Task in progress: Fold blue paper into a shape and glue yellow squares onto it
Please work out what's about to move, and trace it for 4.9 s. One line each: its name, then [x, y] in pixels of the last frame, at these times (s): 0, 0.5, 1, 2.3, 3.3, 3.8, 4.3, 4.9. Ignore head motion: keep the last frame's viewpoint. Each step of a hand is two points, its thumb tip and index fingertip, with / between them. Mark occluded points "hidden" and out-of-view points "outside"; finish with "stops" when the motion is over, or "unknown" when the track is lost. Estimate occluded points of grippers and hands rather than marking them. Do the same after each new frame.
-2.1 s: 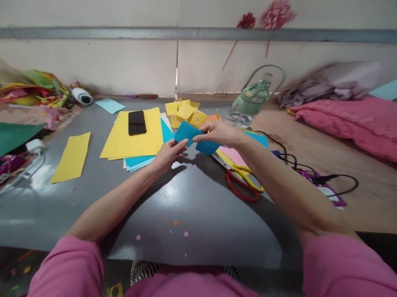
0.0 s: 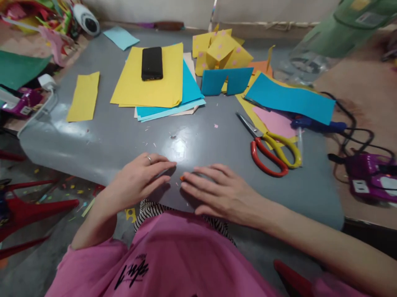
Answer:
folded blue paper shape: [226, 81] [226, 81] [226, 81] [226, 81] [229, 89] [234, 86] stops
yellow paper strip: [84, 97] [84, 97] [84, 97] [84, 97] [84, 97] [83, 91] [123, 145] [234, 78]
left hand: [169, 175]/[174, 164] [165, 130]/[168, 129] [184, 131]/[185, 126] [194, 83]/[192, 89] [207, 106]/[211, 109] [127, 85]/[105, 79] [135, 153]/[143, 156] [194, 81]/[183, 65]
right hand: [194, 209]/[183, 185] [209, 144]/[202, 126] [197, 166]/[189, 154] [198, 166]/[190, 157] [236, 133]/[226, 136] [228, 127]/[219, 132] [228, 148]/[219, 150] [252, 103]/[246, 104]

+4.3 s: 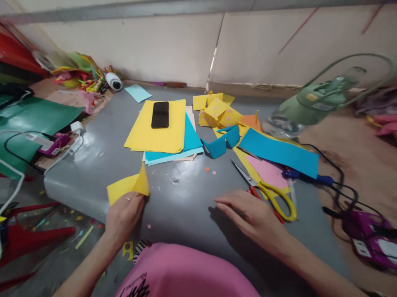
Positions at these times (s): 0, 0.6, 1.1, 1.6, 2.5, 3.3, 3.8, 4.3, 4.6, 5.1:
yellow paper strip: [129, 186] [219, 158] [206, 155] [234, 158] [196, 179] [196, 177] [194, 177] [203, 178] [206, 178] [202, 180]
left hand: [139, 196]/[145, 197] [191, 146]/[183, 127] [210, 164]/[211, 166] [155, 131]/[169, 133] [191, 211]/[188, 212] [188, 208]/[185, 213] [186, 210]/[185, 215] [185, 204]/[184, 207] [187, 202]/[184, 204] [193, 209]/[187, 207]
right hand: [220, 202]/[213, 201] [237, 168]/[234, 162] [227, 170]/[226, 164] [254, 175]/[251, 167] [207, 212]/[208, 213] [206, 207]/[214, 212] [206, 207]/[214, 212] [212, 209]/[216, 214] [213, 211]/[218, 216] [212, 212]/[215, 216]

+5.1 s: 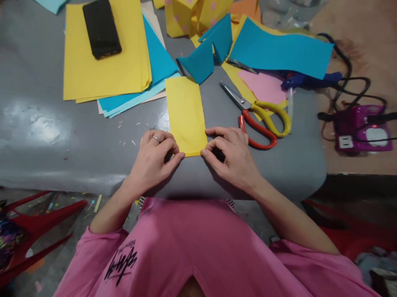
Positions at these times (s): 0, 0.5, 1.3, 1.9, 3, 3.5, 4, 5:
left hand: [182, 152]/[175, 153] [180, 149]/[175, 152] [196, 174]/[193, 156] [193, 175]/[191, 158] [201, 182]/[194, 156] [201, 181]/[192, 159] [192, 179]/[186, 158] [170, 162]/[175, 149]
right hand: [203, 150]/[207, 153] [204, 150]/[209, 155] [203, 150]/[205, 149] [195, 157]/[187, 148] [200, 151]/[198, 153] [211, 161]/[199, 152] [196, 173]/[193, 155] [206, 157]/[205, 150]

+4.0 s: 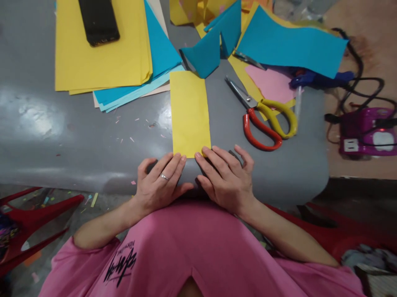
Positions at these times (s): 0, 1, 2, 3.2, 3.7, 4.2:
yellow paper strip: [190, 114] [193, 113] [193, 113] [202, 121] [233, 80] [179, 92]
left hand: [193, 179]/[188, 157] [170, 161]/[177, 147] [188, 172]/[188, 153] [194, 156]/[195, 141] unknown
right hand: [197, 173]/[195, 154] [209, 156]/[208, 149] [211, 161]/[210, 155] [221, 150]/[216, 146] [280, 117]/[285, 100] [278, 134]/[273, 128]

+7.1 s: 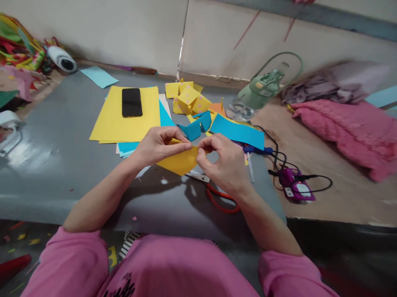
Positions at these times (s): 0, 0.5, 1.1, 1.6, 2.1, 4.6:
yellow paper strip: [178, 158] [181, 155] [179, 146] [174, 160] [169, 161] [163, 170]
left hand: [197, 147]/[186, 147] [201, 148]/[187, 149] [182, 130]/[177, 131] [188, 135]/[183, 138] [186, 130]/[185, 137] [185, 137]/[166, 146]
right hand: [201, 149]/[199, 152] [199, 153]/[202, 159] [209, 181]/[210, 174] [220, 190]/[212, 179] unknown

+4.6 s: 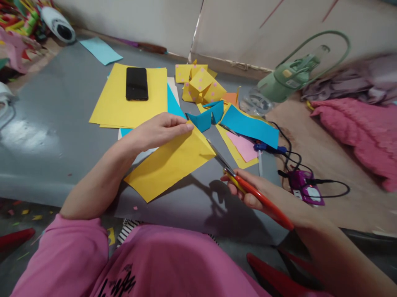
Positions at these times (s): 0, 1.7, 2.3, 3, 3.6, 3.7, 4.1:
yellow paper strip: [171, 163] [170, 164] [175, 168] [176, 167] [173, 171] stops
left hand: [198, 127]/[175, 136] [192, 126]/[176, 136] [195, 130]/[183, 143] [194, 142]/[181, 148] [194, 148]/[181, 152] stops

